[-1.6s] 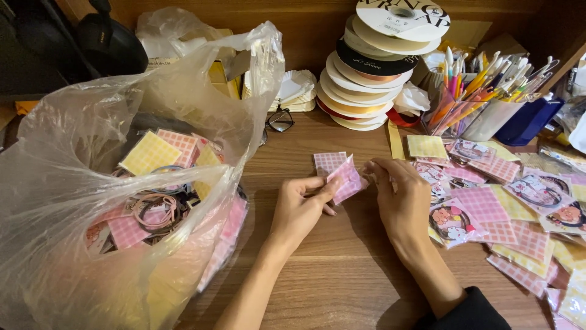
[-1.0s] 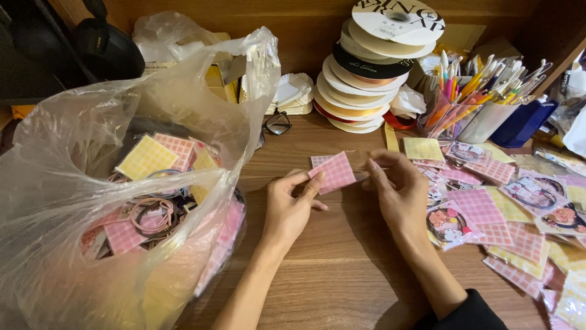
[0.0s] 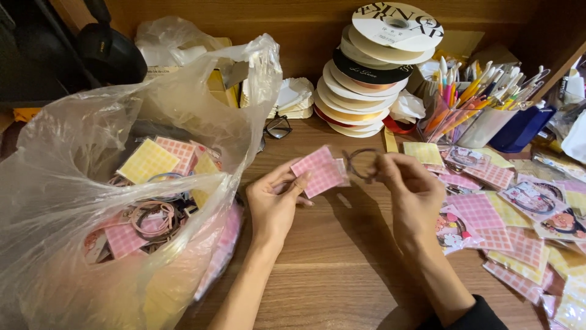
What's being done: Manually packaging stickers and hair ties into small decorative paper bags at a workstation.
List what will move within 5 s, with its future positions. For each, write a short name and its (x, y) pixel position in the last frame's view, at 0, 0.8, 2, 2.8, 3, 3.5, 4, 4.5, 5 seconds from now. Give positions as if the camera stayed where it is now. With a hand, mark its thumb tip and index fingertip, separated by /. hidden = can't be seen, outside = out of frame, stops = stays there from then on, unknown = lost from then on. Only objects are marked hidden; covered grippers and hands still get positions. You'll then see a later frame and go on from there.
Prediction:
pink gingham packet: (319, 171) (327, 173) (347, 188) (332, 190) (331, 194) (341, 186) (332, 188) (335, 182) (273, 111)
brown hair tie: (363, 164) (304, 226) stops
left hand: (311, 174)/(303, 161) (331, 180)/(325, 171) (349, 191)/(349, 186) (343, 183)/(338, 185) (339, 176)/(335, 180) (318, 169)/(322, 172) (323, 168)/(320, 168) (307, 161)/(315, 171) (276, 160)/(294, 179)
right hand: (379, 159)/(372, 160) (347, 178)/(345, 174) (340, 174)/(336, 171) (339, 173)/(338, 176) (336, 176)/(334, 179) (350, 168)/(348, 165) (350, 166)/(340, 169) (358, 157)/(345, 160) (304, 103)/(281, 96)

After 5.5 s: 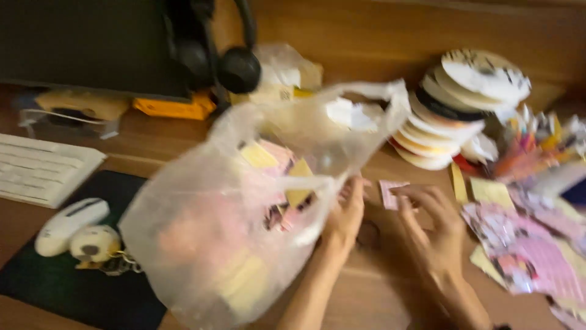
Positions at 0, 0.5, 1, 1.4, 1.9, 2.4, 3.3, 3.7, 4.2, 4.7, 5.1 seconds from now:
pink gingham packet: (317, 165) (265, 195) stops
brown hair tie: (367, 234) (375, 227) (316, 152) (301, 173) stops
peach-pink gingham packet: (393, 193) (393, 193) (394, 199) (394, 204) (395, 210) (400, 212) (402, 202) (404, 202) (416, 203) (421, 205) (420, 212)
left hand: (357, 176)/(368, 183) (363, 178)/(373, 190) (357, 181)/(362, 198) (346, 179)/(352, 190) (376, 186)/(381, 197) (398, 208)/(397, 197) (410, 208)/(402, 192) (417, 208)/(413, 196) (429, 217)/(430, 203) (417, 218)/(421, 203) (408, 216)/(414, 203)
right hand: (401, 198)/(397, 194) (381, 219)/(383, 212) (320, 140)/(325, 136) (351, 151)/(352, 148) (397, 228)/(393, 209) (400, 224)/(408, 187) (411, 207)/(418, 187) (416, 207)/(419, 192) (421, 211)/(424, 202) (430, 204)/(432, 198) (446, 203)/(445, 193)

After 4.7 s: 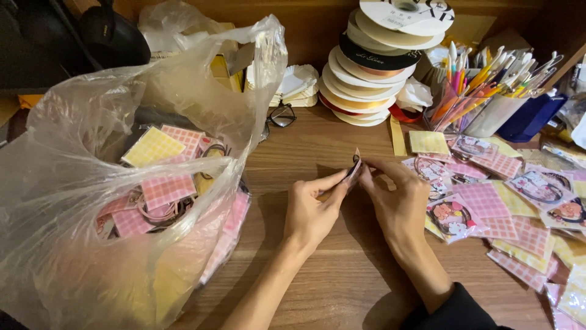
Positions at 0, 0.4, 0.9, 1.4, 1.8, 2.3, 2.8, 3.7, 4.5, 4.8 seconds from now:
peach-pink gingham packet: (353, 169) (353, 176) (339, 170) (323, 158) (325, 158) (354, 170) (358, 172) (337, 177) (366, 166) (339, 195)
navy hair tie: hidden hidden hidden (377, 163) (337, 203) (337, 203) (337, 203) (337, 203) (333, 197) (308, 186)
left hand: (346, 184)/(348, 167) (337, 183)/(342, 168) (334, 173)/(332, 162) (313, 167)/(308, 147) (330, 177)/(323, 163) (349, 176)/(348, 172) (352, 178)/(350, 176) (343, 168)/(339, 167) (333, 190)/(322, 179) (324, 184)/(331, 177)
right hand: (359, 166)/(360, 160) (373, 163)/(372, 153) (369, 157)/(357, 151) (385, 150)/(375, 161) (349, 168)/(351, 165) (356, 162)/(352, 150) (353, 159)/(350, 155) (350, 168)/(344, 168) (376, 152)/(370, 154) (347, 183)/(346, 176)

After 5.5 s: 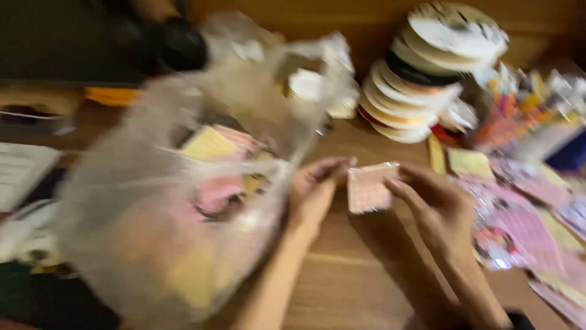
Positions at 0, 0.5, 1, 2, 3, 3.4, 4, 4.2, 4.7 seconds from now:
peach-pink gingham packet: (372, 187) (211, 127) hidden hidden hidden hidden hidden hidden hidden
pile of pink and yellow packets: (522, 215) (522, 215) (522, 215) (522, 215) outside outside (542, 237) (504, 228) (436, 212)
left hand: (354, 163)/(350, 158) (329, 147)/(333, 148) (355, 167)/(355, 166) (367, 178)/(365, 176) (498, 219)/(485, 168) outside/(563, 179) outside outside/(567, 226) outside/(508, 229)
right hand: (387, 182)/(395, 166) (232, 122)/(228, 109) (415, 192)/(425, 168) outside outside outside outside (552, 232)/(562, 198) (476, 203)/(487, 187)

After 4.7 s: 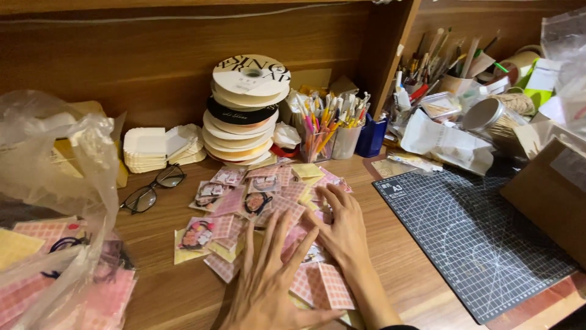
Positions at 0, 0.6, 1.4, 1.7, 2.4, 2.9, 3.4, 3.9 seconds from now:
pile of pink and yellow packets: (270, 229) (236, 226) (242, 235) stops
peach gingham packet with cartoon sticker: hidden hidden (229, 214) (228, 212) (222, 205) (224, 206) (225, 208) (233, 205)
left hand: (340, 314)/(316, 225) (286, 257)/(278, 247) (219, 214)/(221, 212) (228, 212)/(224, 214) (230, 209)/(233, 211) (232, 215)/(228, 205) (227, 214)/(222, 203) (221, 213)/(218, 203)
right hand: (305, 208)/(316, 190) (280, 182)/(281, 203) (227, 220)/(232, 211) (234, 209)/(236, 206) (237, 220)/(231, 210) (236, 211)/(230, 189) (238, 211)/(241, 187) (252, 203)/(254, 195)

